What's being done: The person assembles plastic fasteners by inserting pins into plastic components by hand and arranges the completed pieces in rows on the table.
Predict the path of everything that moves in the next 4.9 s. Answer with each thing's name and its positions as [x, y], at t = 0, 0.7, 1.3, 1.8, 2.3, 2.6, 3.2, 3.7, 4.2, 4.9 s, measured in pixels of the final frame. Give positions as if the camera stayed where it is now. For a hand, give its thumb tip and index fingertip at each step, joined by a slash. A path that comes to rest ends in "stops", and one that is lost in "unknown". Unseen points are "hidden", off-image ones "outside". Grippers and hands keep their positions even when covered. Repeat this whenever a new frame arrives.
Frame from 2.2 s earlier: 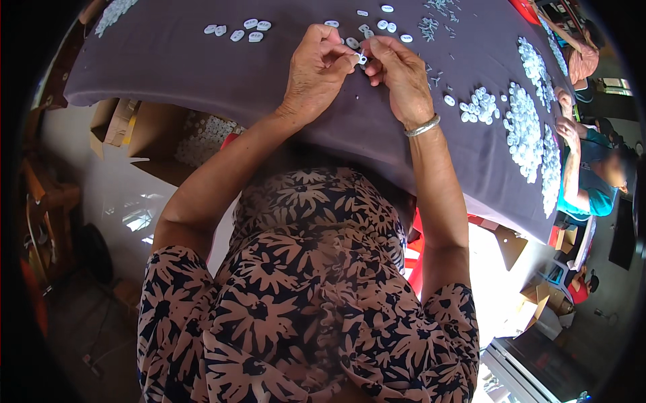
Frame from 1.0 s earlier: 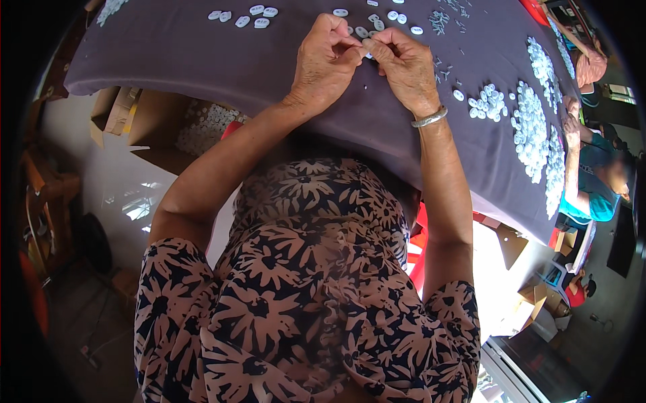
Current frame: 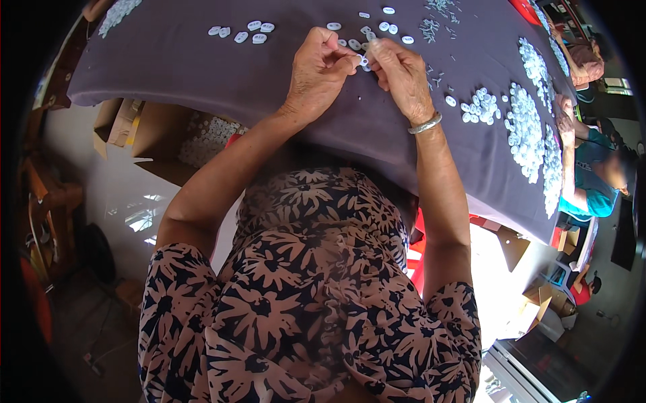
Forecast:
small white plastic fastener base: [362, 60] [361, 54] [358, 56] [356, 60] [353, 61] [353, 57] [341, 46] [335, 46] [335, 47] [342, 46]
left hand: [354, 59]/[337, 49] [353, 56]/[341, 36] [352, 56]/[338, 31] [349, 60]/[341, 46] [350, 60]/[333, 44] [350, 58]/[334, 41] [337, 49]/[325, 37] [332, 44]/[314, 33] stops
right hand: [369, 46]/[367, 61] [364, 61]/[360, 67] [360, 57]/[360, 59] [362, 58]/[362, 63] [359, 59]/[359, 63] [361, 58]/[359, 62] [452, 46]/[447, 44] [499, 66]/[494, 65] [470, 94]/[470, 92] [441, 84]/[444, 80]

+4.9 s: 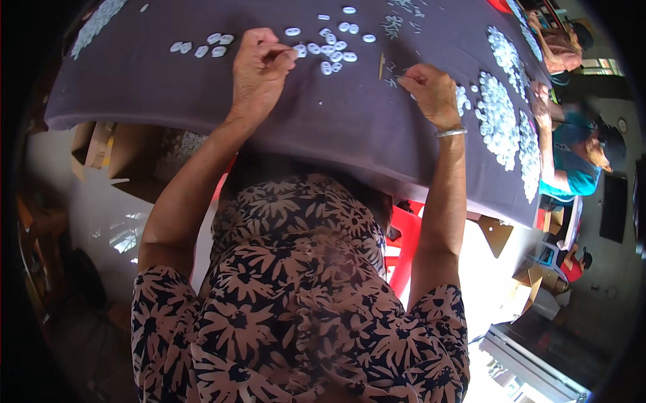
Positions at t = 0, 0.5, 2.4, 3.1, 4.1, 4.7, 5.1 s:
small white plastic fastener base: [300, 51] [300, 50] [317, 60] [320, 65] [317, 64] [321, 61] [324, 64]
white oval two-hole cap: hidden hidden [323, 45] [318, 50] [312, 56] [321, 58] [323, 61]
left hand: [294, 52]/[276, 41] [296, 52]/[278, 42] [309, 60]/[304, 55] [311, 64]/[308, 59] [308, 60]/[302, 52] [313, 61]/[305, 47] [317, 60]/[316, 42]
right hand: [405, 79]/[408, 74] [405, 78]/[407, 76] [335, 47]/[324, 41] [330, 50]/[321, 44] [323, 55]/[315, 50] [320, 70]/[319, 53] [321, 69]/[320, 52]

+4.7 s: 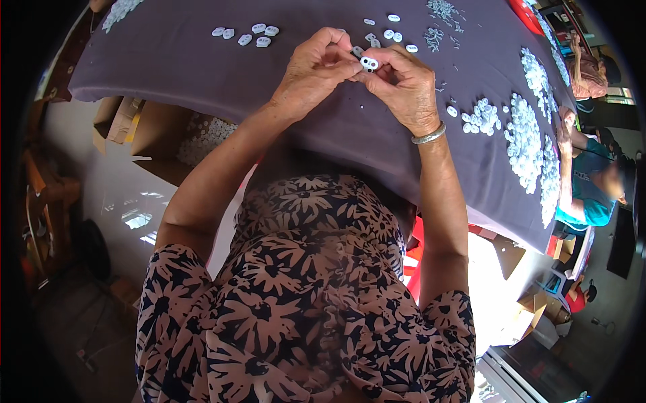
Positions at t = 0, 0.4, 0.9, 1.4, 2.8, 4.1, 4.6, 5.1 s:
white oval two-hole cap: [369, 62] [372, 66] [369, 71] [364, 75] [257, 33] [264, 42] stops
small white plastic fastener base: [379, 74] [379, 74] [379, 74] [379, 74] [379, 74] [367, 68] [370, 69] [372, 73]
left hand: [359, 65]/[352, 49] [364, 63]/[364, 46] [362, 70]/[361, 49] [359, 69]/[370, 56] [254, 23]/[256, 18] [361, 72]/[365, 47] [361, 69]/[364, 44] [367, 72]/[373, 50]
right hand: [364, 74]/[366, 57] [366, 73]/[367, 56] [353, 82]/[368, 58] [344, 88]/[366, 79] [427, 64]/[426, 62] [376, 74]/[375, 63] [385, 65]/[375, 60] [373, 78]/[370, 67]

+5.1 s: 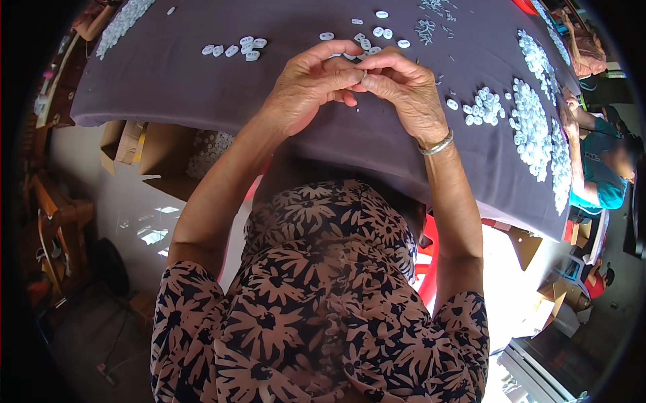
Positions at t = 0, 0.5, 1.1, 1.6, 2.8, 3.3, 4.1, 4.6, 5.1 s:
small white plastic fastener base: [363, 75] [366, 80] [361, 69] [355, 73] [363, 77] [363, 78] [361, 79] [323, 49] [330, 54]
tiny grey pin: hidden hidden hidden hidden [365, 68] [361, 73] [357, 72] [322, 44] [329, 48]
left hand: [357, 74]/[363, 51] [361, 78]/[364, 59] [356, 72]/[354, 49] [350, 72]/[348, 51] [359, 78]/[354, 58] [356, 78]/[354, 59] [357, 76]/[352, 66] [318, 50]/[310, 33] [325, 53]/[317, 37]
right hand: [364, 79]/[360, 68] [364, 85]/[373, 84] [368, 71]/[367, 72] [445, 76]/[445, 69] [371, 63]/[364, 62] [366, 66]/[360, 66] [358, 69]/[363, 74] [387, 44]/[384, 45] [378, 70]/[376, 59]

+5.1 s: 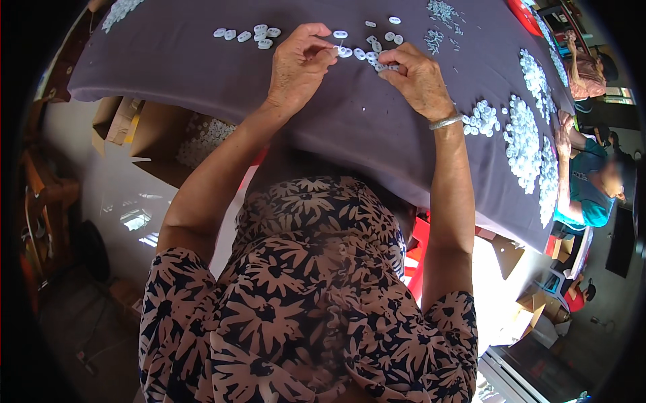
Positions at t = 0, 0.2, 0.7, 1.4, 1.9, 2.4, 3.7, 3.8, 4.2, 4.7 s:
small white plastic fastener base: [341, 51] [349, 56] [350, 58] [353, 59] [360, 63] [362, 69] stops
white oval two-hole cap: [395, 69] [395, 69] [395, 69] [390, 63] [383, 58] [370, 59] [368, 57] [368, 57] [369, 57] [364, 61]
tiny grey pin: [341, 45] [349, 49] hidden hidden hidden [364, 64] [364, 64] [365, 64] [365, 64] hidden
left hand: [337, 50]/[331, 34] [343, 55]/[339, 39] [343, 58]/[342, 41] [347, 58]/[346, 41] [354, 62]/[355, 45] [355, 67]/[355, 45] [356, 68]/[356, 46] unknown
right hand: [385, 72]/[385, 62] [385, 78]/[385, 65] [377, 79]/[385, 66] [389, 65]/[389, 48] [382, 62]/[377, 55] [376, 56]/[371, 52] [373, 55]/[370, 50] stops

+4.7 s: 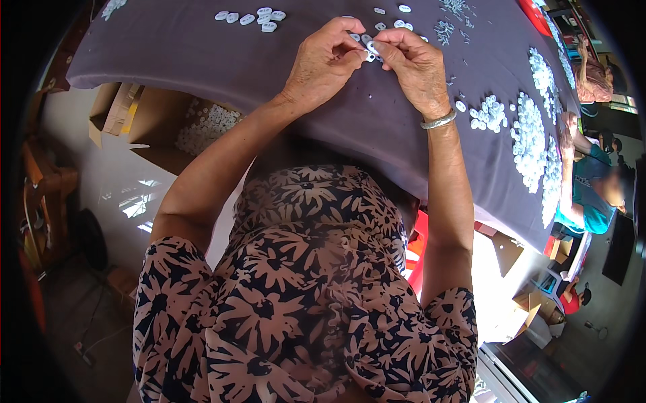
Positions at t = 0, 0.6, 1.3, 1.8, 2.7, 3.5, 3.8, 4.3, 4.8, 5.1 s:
white oval two-hole cap: [372, 47] [372, 49] [370, 54] [373, 66] [362, 65] hidden hidden hidden hidden hidden
left hand: [362, 56]/[362, 34] [363, 53]/[359, 32] [369, 53]/[367, 35] [370, 58]/[381, 43] [366, 58]/[377, 35] [333, 27]/[331, 21] [359, 34]/[347, 53] [350, 21]/[332, 55] [365, 40]/[359, 37] [374, 60]/[376, 25]
right hand: [378, 44]/[375, 39] [370, 63]/[371, 45] [366, 68]/[372, 46] [358, 71]/[378, 62] [347, 75]/[373, 70] [458, 40]/[446, 75] [431, 37]/[427, 66] [384, 60]/[383, 50] [382, 66]/[385, 60] [384, 51]/[382, 50]

